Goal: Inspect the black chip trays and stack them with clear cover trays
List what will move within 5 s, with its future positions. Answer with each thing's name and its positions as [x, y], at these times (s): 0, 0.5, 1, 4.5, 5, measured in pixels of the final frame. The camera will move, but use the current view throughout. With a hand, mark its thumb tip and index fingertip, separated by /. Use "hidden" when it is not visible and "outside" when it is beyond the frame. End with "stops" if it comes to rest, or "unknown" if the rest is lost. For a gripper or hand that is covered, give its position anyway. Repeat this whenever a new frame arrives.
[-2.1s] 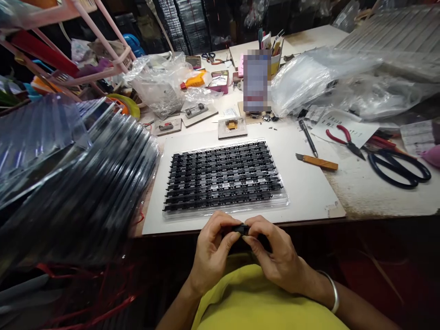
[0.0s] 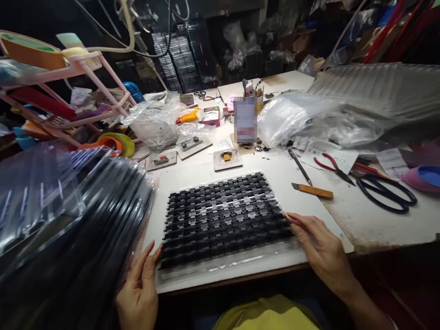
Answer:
tray of black chips: [223, 221] [230, 235] [228, 232] [237, 238] [237, 238]
clear ribbed cover tray: [34, 192] [34, 192] [34, 192] hidden [28, 204]
left hand: [154, 257]/[152, 244] [151, 255]/[156, 244] [156, 248]/[159, 235] outside [52, 232]/[67, 213]
right hand: [295, 228]/[288, 216] [299, 217]/[294, 208] [291, 210]/[288, 202] unknown

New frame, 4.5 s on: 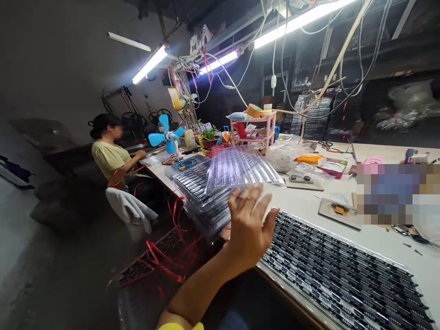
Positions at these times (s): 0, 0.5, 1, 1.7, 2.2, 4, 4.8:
tray of black chips: [337, 270] [337, 270] [337, 270] [337, 270] [326, 260] [306, 252] [333, 263]
clear ribbed cover tray: [237, 170] [245, 163] [382, 245] [238, 165] [240, 160] stops
small card with yellow part: [340, 213] [340, 213] [340, 213] [340, 213] [340, 213] [321, 187] [331, 189]
left hand: [281, 218]/[283, 201] [260, 177]/[265, 174] [277, 205]/[271, 197] [250, 170]/[253, 175] [276, 270]/[272, 236] [263, 228]/[260, 222] [349, 223]/[339, 216]

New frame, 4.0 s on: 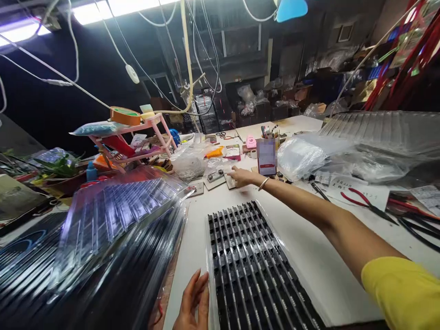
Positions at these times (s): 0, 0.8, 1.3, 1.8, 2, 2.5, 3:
tray of black chips: [253, 266] [273, 257] [278, 257] [263, 257] [264, 253] stops
left hand: [203, 287]/[197, 272] [264, 208]/[256, 202] [195, 275]/[192, 259] [197, 245]/[198, 236] [188, 249]/[192, 239] [186, 250]/[186, 236] [186, 250]/[184, 236]
right hand: [233, 185]/[229, 177] outside/[272, 325] [351, 256]/[339, 242] [313, 230]/[303, 219] [323, 224]/[309, 214] [335, 222]/[316, 213] [341, 222]/[318, 213]

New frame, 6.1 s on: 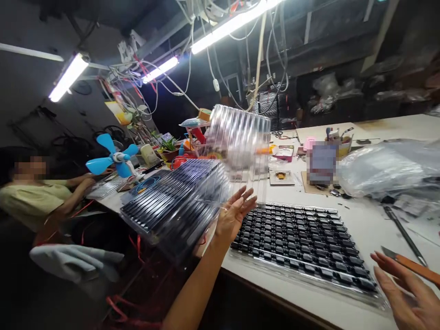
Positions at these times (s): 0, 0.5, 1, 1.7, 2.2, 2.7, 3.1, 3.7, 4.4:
tray of black chips: [299, 240] [299, 240] [299, 240] [299, 240] [286, 234] [303, 292] [297, 249] [288, 243] [289, 238]
clear ribbed cover tray: [237, 151] [271, 183] [277, 224] [279, 232] [285, 235] [299, 295] [291, 250] hidden hidden
left hand: [242, 198]/[245, 188] [246, 222]/[255, 218] [238, 214]/[234, 211] [244, 219]/[242, 208] [243, 226]/[243, 213] [218, 264]/[237, 248] [221, 226]/[227, 220] [243, 219]/[239, 208] [242, 220]/[244, 210]

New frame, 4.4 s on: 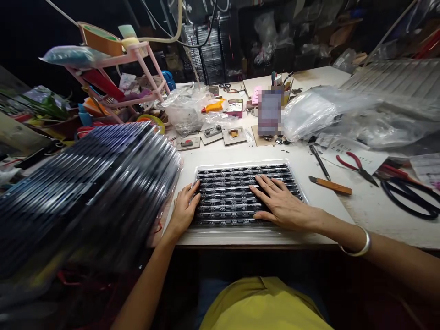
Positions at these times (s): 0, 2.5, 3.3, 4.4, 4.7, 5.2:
clear ribbed plastic tray: [245, 197] [318, 133] [320, 131] [281, 143] [257, 151] [254, 193]
left hand: [198, 194]/[199, 181] [252, 199]/[253, 203] [205, 169]/[203, 170] [194, 180]/[199, 174] [179, 185]/[188, 181] [189, 216]/[188, 208]
right hand: [254, 214]/[250, 186] [360, 185]/[345, 172] [363, 183]/[348, 172] [346, 159]/[345, 141] [335, 161]/[326, 145] [296, 184]/[298, 177]

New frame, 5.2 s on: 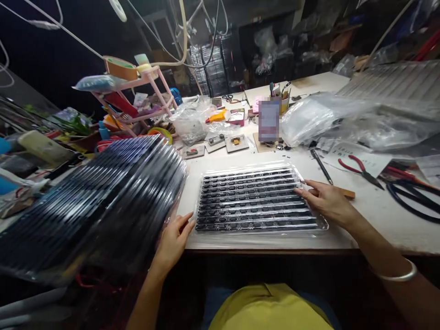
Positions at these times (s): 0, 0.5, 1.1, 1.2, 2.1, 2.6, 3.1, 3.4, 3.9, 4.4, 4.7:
tray of black chips: [254, 200] [254, 200] [250, 200] [251, 203] [257, 171] [251, 204] stops
clear ribbed cover tray: hidden hidden hidden hidden [259, 159] [251, 204] stops
clear ribbed plastic tray: [256, 198] [247, 200] [248, 201] [249, 204] [255, 173] hidden hidden hidden hidden hidden hidden
left hand: [194, 220]/[194, 213] [227, 196]/[221, 179] [204, 208]/[208, 192] [200, 217]/[204, 199] [188, 179]/[192, 177] [202, 187]/[199, 192] [232, 191]/[222, 174] [225, 187]/[222, 174] [226, 189]/[221, 175] [251, 208]/[243, 188] [251, 216]/[254, 196]
right hand: [296, 188]/[299, 182] [260, 210]/[256, 183] [284, 199]/[277, 184] [301, 204]/[290, 190] [318, 155]/[318, 161] [280, 177]/[291, 182] [243, 197]/[238, 175] [245, 183]/[240, 175] [262, 205]/[257, 184] [270, 203]/[264, 185] [273, 192]/[268, 177]

